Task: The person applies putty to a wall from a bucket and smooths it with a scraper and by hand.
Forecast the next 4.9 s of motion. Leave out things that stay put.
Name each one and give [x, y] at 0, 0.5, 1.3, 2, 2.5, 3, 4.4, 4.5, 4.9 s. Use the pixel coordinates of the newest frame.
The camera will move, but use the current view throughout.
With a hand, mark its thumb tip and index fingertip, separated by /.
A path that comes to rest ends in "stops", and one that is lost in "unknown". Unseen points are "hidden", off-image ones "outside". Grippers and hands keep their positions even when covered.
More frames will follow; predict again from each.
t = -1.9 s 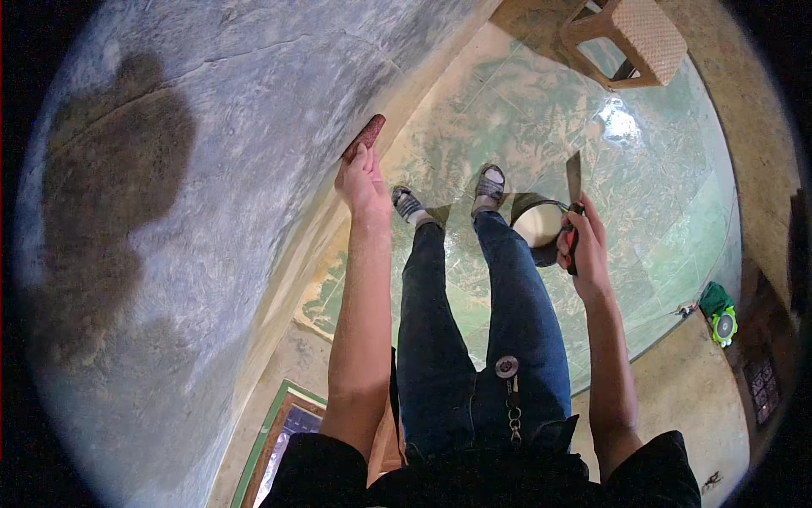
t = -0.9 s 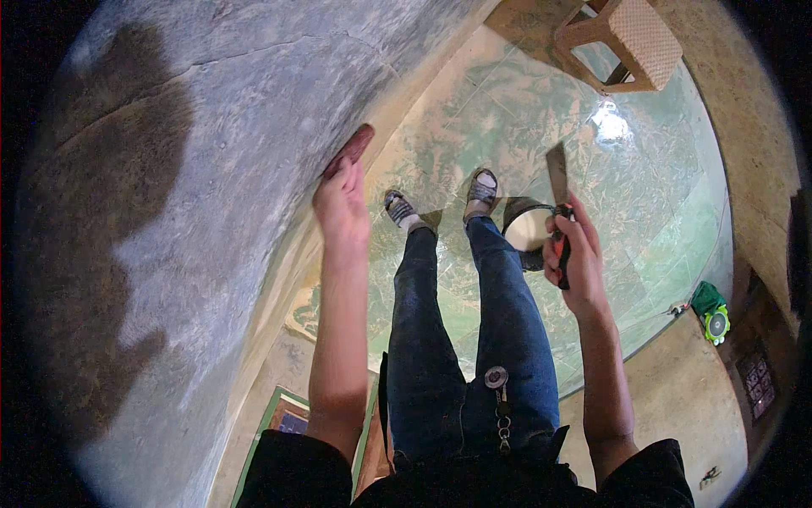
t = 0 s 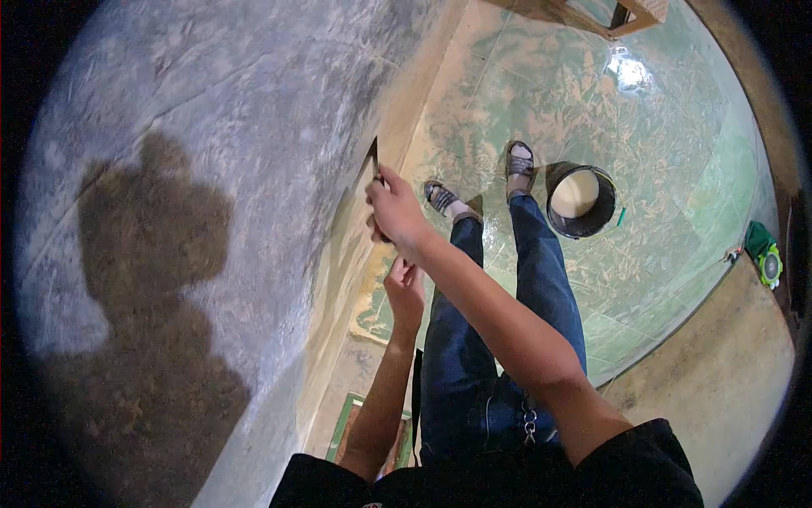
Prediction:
putty scraper with red and black handle: [377, 174] [331, 261] [358, 251] [356, 230] [343, 233] [560, 149] [569, 168] [563, 164] [565, 159]
folded reddish sandpaper: [406, 258] [395, 248] [408, 249] [383, 230] [362, 227] [356, 151] [373, 107] [374, 99] [377, 90]
left hand: [419, 265]/[417, 254] [395, 262]/[391, 257] [402, 266]/[398, 253] [368, 261]/[369, 248] [354, 252]/[359, 234] [351, 152]/[354, 142] [377, 113]/[379, 98] [373, 98]/[366, 88] [379, 82]/[364, 76]
right hand: [370, 187]/[369, 171] [334, 273]/[333, 247] [361, 273]/[353, 235] [353, 258]/[354, 222] [340, 270]/[332, 237] [559, 156]/[552, 139] [575, 186]/[568, 153] [567, 182]/[561, 150] [572, 181]/[565, 144]

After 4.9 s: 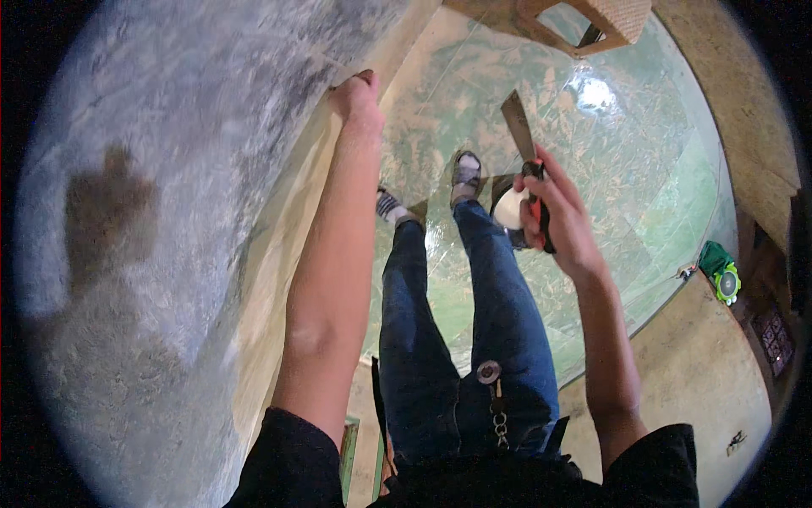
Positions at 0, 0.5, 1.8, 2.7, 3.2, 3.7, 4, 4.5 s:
putty scraper with red and black handle: [530, 165] [549, 162] [309, 181] [353, 149] [309, 221] [312, 208] [299, 229] [347, 152]
folded reddish sandpaper: [355, 79] [381, 43] hidden [355, 240] [348, 231] [348, 224] [332, 225] [334, 215]
left hand: [358, 71]/[346, 64] [378, 53]/[371, 45] [335, 269]/[343, 252] [349, 249]/[356, 232] [343, 254]/[344, 238] [340, 242]/[338, 227] [326, 246]/[335, 230] [326, 225]/[330, 201]
right hand: [535, 186]/[533, 151] [552, 180]/[548, 145] [299, 201]/[310, 171] [335, 175]/[338, 153] [316, 227]/[313, 195] [313, 226]/[313, 193] [302, 248]/[298, 208] [337, 158]/[344, 146]

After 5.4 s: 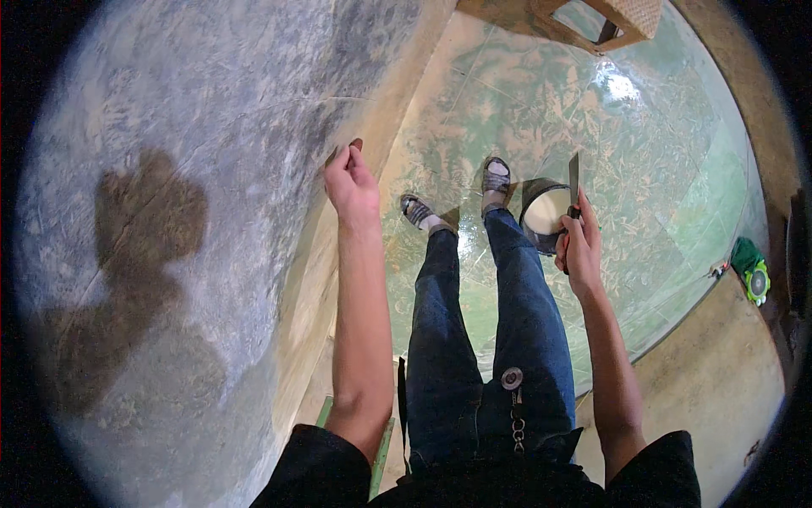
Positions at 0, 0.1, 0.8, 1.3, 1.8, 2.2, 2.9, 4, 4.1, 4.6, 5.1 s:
putty scraper with red and black handle: [574, 210] [585, 214] [616, 206] [614, 202] [590, 189] [567, 189] [431, 235] [383, 170] [377, 173] [326, 229] [294, 286]
folded reddish sandpaper: [345, 150] [346, 160] [339, 120] [357, 115] [362, 118] [351, 123] [330, 160] [345, 295] [341, 293] [326, 297] [325, 283]
left hand: [341, 149]/[342, 143] [341, 166]/[342, 153] [346, 108]/[348, 95] [373, 109]/[366, 109] [374, 110]/[367, 110] [362, 96]/[359, 98] [332, 152]/[327, 145] [337, 313]/[338, 298] [336, 308]/[338, 293] [331, 295]/[334, 282] [328, 299]/[326, 282]
right hand: [569, 223]/[578, 191] [582, 226]/[592, 194] [613, 219]/[624, 186] [608, 214]/[619, 182] [591, 199]/[601, 166] [564, 205]/[571, 165] [439, 267]/[423, 209] [348, 195]/[351, 171] [352, 193]/[354, 170] [322, 253]/[317, 229] [302, 296]/[300, 260]

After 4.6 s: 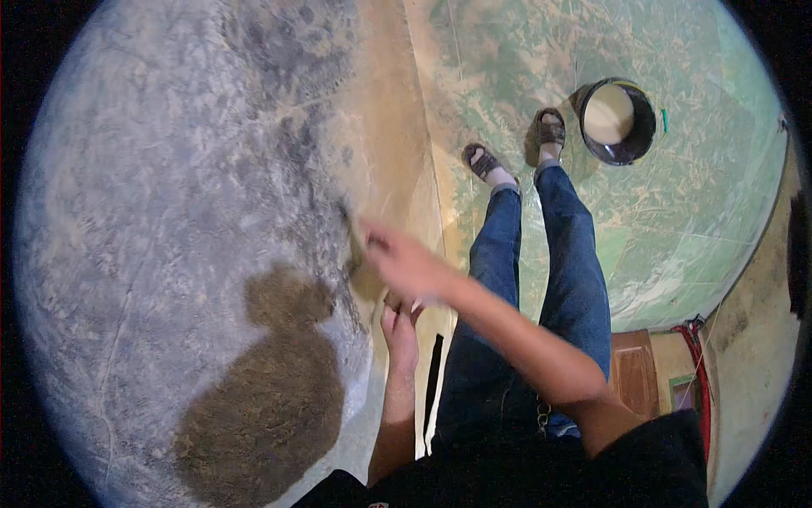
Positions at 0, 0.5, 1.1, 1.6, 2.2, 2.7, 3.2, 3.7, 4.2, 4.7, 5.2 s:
putty scraper with red and black handle: [363, 234] [352, 302] [379, 240] [361, 308] [383, 210] [389, 216] [487, 131] [591, 108] [606, 69] [614, 90] [627, 75]
folded reddish sandpaper: [403, 300] [401, 286] [407, 302] [391, 284] [403, 279] [382, 277] [370, 220] [361, 175] [341, 169] [313, 135] [337, 142]
left hand: [406, 296]/[407, 281] [409, 301]/[402, 284] [399, 299]/[401, 286] [389, 302]/[386, 288] [398, 296]/[395, 283] [382, 286]/[383, 270] [360, 222]/[363, 208] [352, 183]/[356, 174] [342, 177]/[338, 162] [322, 138]/[312, 125] [340, 137]/[332, 130]
right hand: [366, 260]/[356, 238] [363, 309]/[349, 274] [372, 269]/[366, 246] [371, 316]/[366, 284] [382, 228]/[374, 203] [389, 221]/[379, 210] [479, 131]/[469, 126] [592, 113]/[576, 91] [610, 80]/[589, 47] [623, 101]/[595, 64] [641, 94]/[612, 49]

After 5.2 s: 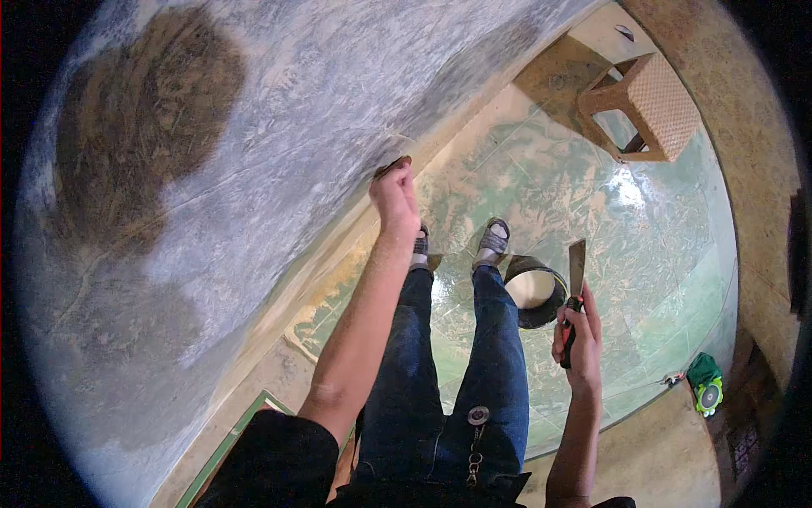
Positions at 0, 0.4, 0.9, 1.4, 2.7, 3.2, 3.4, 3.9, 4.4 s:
putty scraper with red and black handle: [575, 300] [574, 302] [587, 311] [577, 304] [543, 310] [425, 246] [375, 203] [430, 188] [390, 212]
folded reddish sandpaper: [393, 166] [405, 151] [422, 147] [407, 153] [399, 159] [381, 225] [374, 250] [361, 307] [380, 303]
left hand: [399, 167]/[398, 156] [419, 152]/[417, 143] [426, 156]/[423, 150] [419, 151]/[417, 147] [416, 170]/[419, 168] [420, 209]/[411, 197] [415, 291]/[402, 264] [366, 305]/[352, 294] [394, 309]/[379, 299]
right hand: [572, 314]/[581, 281] [571, 315]/[581, 282] [580, 321]/[589, 289] [575, 317]/[586, 285] [537, 336]/[553, 284] [423, 262]/[428, 227] [374, 213]/[382, 188] [415, 194]/[416, 176] [388, 228]/[390, 204]

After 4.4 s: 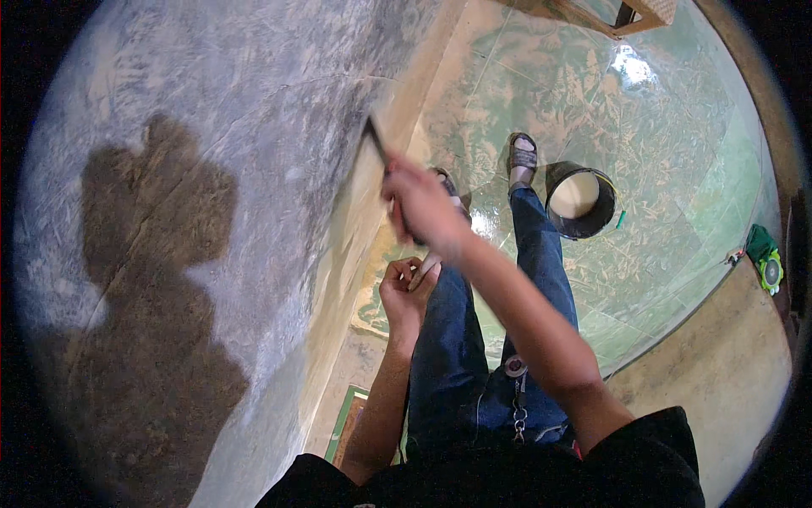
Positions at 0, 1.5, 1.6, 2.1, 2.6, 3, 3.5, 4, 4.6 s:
putty scraper with red and black handle: [390, 169] [688, 472] [663, 496] hidden hidden [596, 268] [453, 163] [368, 144] [408, 140]
folded reddish sandpaper: [422, 271] [348, 418] [349, 421] [362, 416] [362, 437] [369, 422] [401, 350] [444, 272] [445, 281]
left hand: [440, 271]/[420, 266] [356, 421]/[345, 418] [357, 423]/[345, 421] [369, 417]/[359, 416] [371, 437]/[356, 437] [372, 427]/[348, 420] [402, 361]/[391, 349] [433, 280]/[421, 268] [443, 286]/[430, 278]
right hand: [394, 189]/[386, 161] [665, 467]/[697, 457] [648, 488]/[674, 486] unknown

